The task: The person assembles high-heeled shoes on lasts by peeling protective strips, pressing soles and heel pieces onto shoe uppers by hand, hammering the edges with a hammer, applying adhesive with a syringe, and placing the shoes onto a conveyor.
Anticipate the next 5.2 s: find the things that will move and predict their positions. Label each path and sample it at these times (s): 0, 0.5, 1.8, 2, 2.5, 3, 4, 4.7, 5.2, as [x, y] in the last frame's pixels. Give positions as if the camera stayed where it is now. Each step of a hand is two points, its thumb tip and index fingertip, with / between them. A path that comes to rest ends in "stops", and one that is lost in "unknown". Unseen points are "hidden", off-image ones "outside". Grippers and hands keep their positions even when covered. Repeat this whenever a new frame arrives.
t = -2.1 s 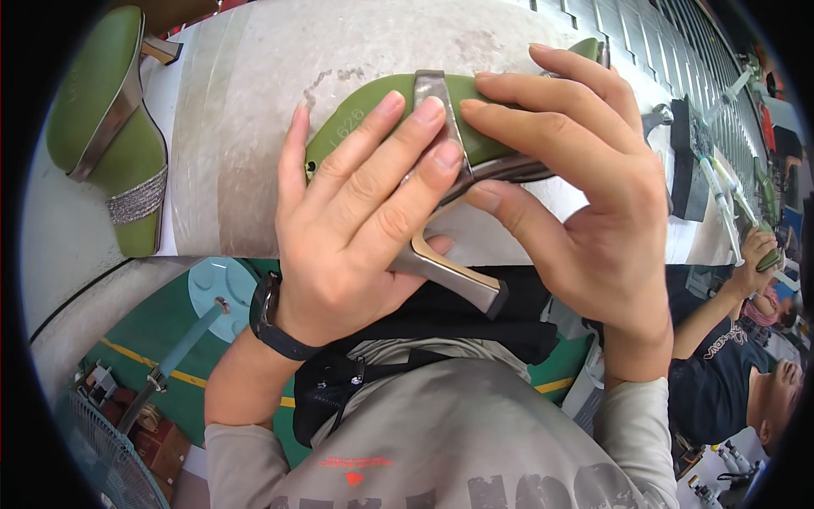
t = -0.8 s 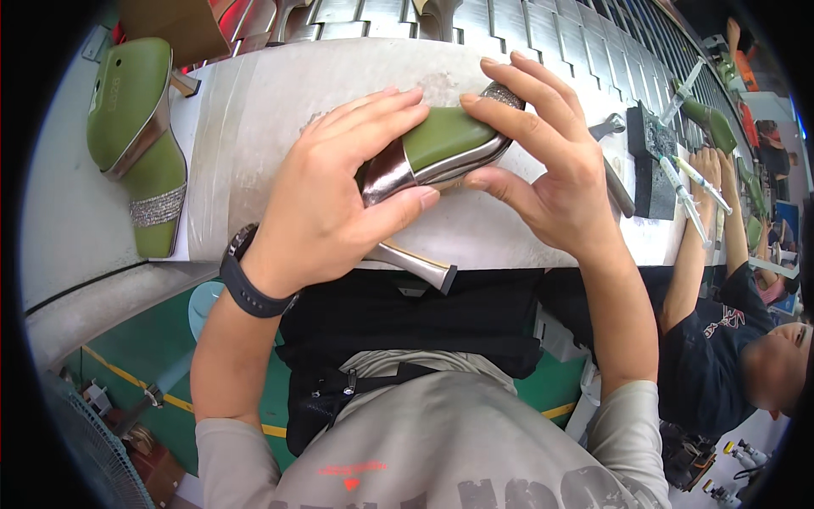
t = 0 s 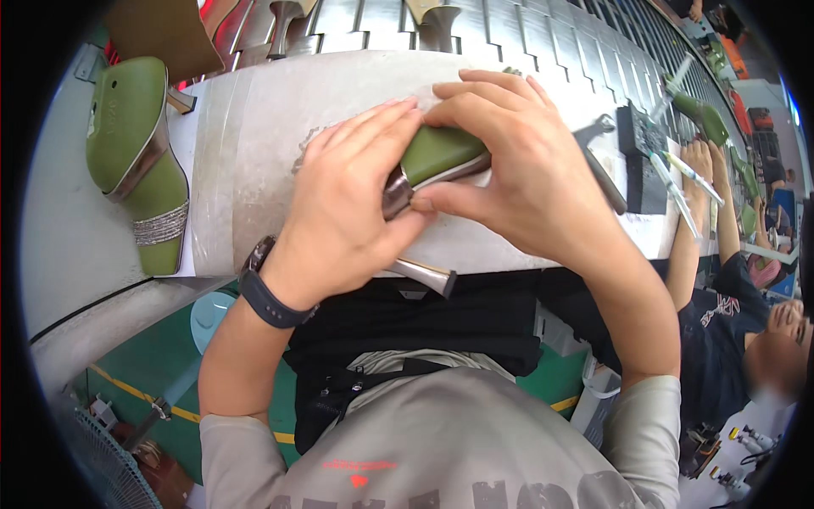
green last with metallic high-heeled sandal: [413, 165] [421, 199] [438, 199] [434, 209] [443, 203] [405, 205] [392, 209] [403, 210] [423, 176]
dark cobbler's hammer: [600, 163] [576, 160] [597, 92] [587, 172] [478, 328] [454, 328] [464, 339] [446, 337] [589, 248]
left hand: [411, 201]/[420, 109] [438, 223]/[449, 109] [441, 239]/[471, 105] [441, 241]/[468, 105] [435, 229]/[468, 106] [413, 198]/[415, 148] [391, 165]/[390, 142] [391, 167]/[391, 144] [459, 187]/[433, 93]
right hand: [452, 185]/[447, 116] [584, 164]/[579, 126] [544, 105]/[529, 92] [537, 200]/[526, 160] [436, 294]/[455, 260] [422, 304]/[432, 269] [415, 314]/[416, 284] [415, 309]/[415, 278] [514, 230]/[516, 190]

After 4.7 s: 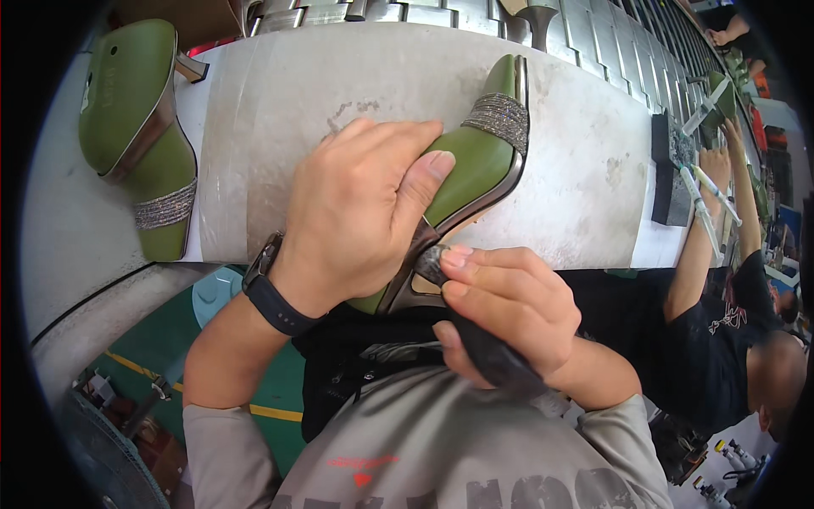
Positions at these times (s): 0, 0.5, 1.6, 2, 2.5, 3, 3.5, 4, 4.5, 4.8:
green last with metallic high-heeled sandal: [443, 201] [465, 166] [493, 191] [508, 46] [629, 259] [411, 241] [418, 293] [365, 177] stops
dark cobbler's hammer: [490, 346] [615, 250] [643, 178] [611, 141] [731, 434] [731, 476] [690, 476] [561, 305] [598, 240] [574, 277]
left hand: [434, 154]/[432, 126] [504, 181]/[481, 77] [486, 215]/[499, 90] [555, 165]/outside [622, 286]/[750, 99] [620, 300]/[731, 199] [537, 373]/[571, 383] [444, 270]/[410, 241] [448, 268]/[415, 251] [434, 264]/[422, 248]
right hand: [448, 309]/[455, 279] [562, 235]/[567, 193] [587, 166]/[581, 134] [590, 99]/[578, 90] [683, 453]/[748, 386] [669, 483]/[742, 428] outside/[639, 454] [509, 312]/[505, 267] [533, 269]/[504, 213] [513, 306]/[503, 249]

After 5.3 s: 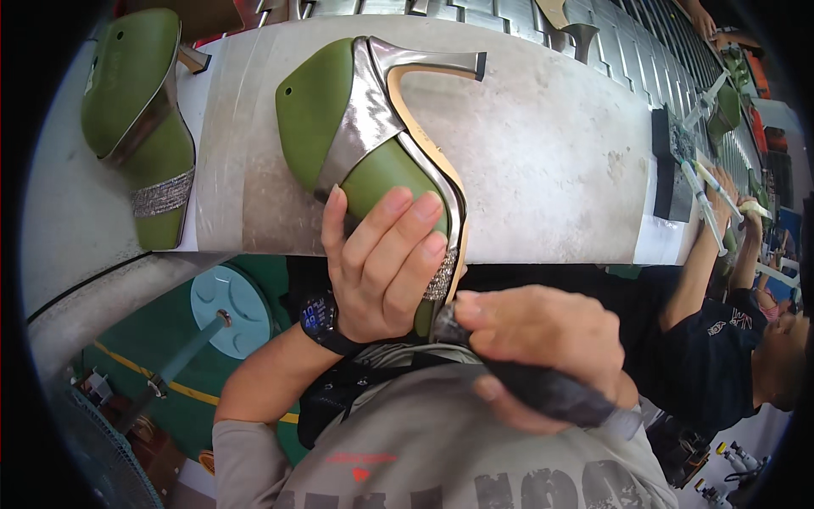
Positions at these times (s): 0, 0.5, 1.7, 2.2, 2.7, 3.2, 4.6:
green last with metallic high-heeled sandal: [379, 165] [383, 162] [392, 197] [401, 203] [390, 166] [395, 184] [394, 178]
dark cobbler's hammer: [541, 384] [553, 393] [583, 136] [547, 74] [622, 107] [526, 113] [513, 106]
left hand: [446, 259]/[430, 234] [469, 266]/[437, 232] [458, 287]/[466, 274] [469, 294]/[470, 275] [348, 59]/[353, 30] [350, 73]/[359, 45] [372, 72]/[363, 36]
right hand: [479, 372]/[485, 333] [494, 398]/[505, 353] [505, 106]/[498, 123] [433, 96]/[437, 94] [654, 21]/[594, 29] [510, 10]/[484, 39] [495, 10]/[462, 46]

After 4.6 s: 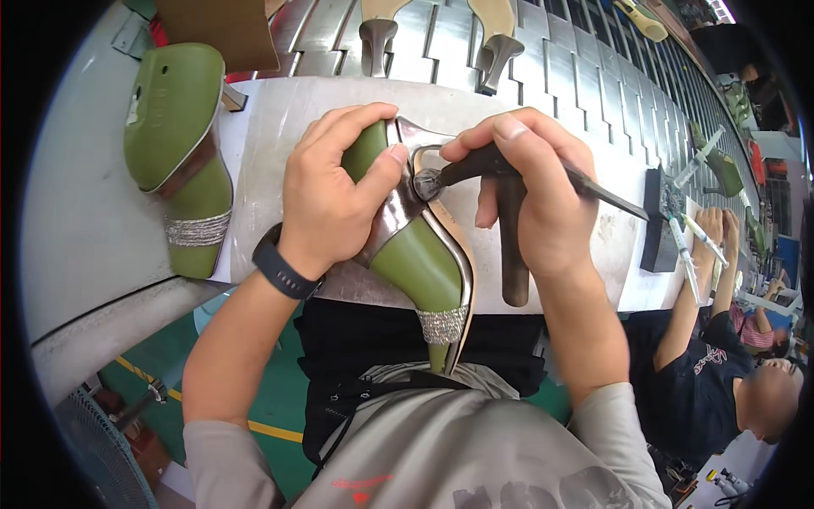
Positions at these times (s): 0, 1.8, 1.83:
green last with metallic high-heeled sandal: [407, 235] [615, 78] [615, 78]
dark cobbler's hammer: [511, 185] [601, 188] [601, 188]
left hand: [396, 149]/[388, 111] [589, 70]/[577, 27] [578, 74]/[566, 30]
right hand: [503, 115]/[474, 142] [669, 462]/[658, 487] [650, 463]/[641, 480]

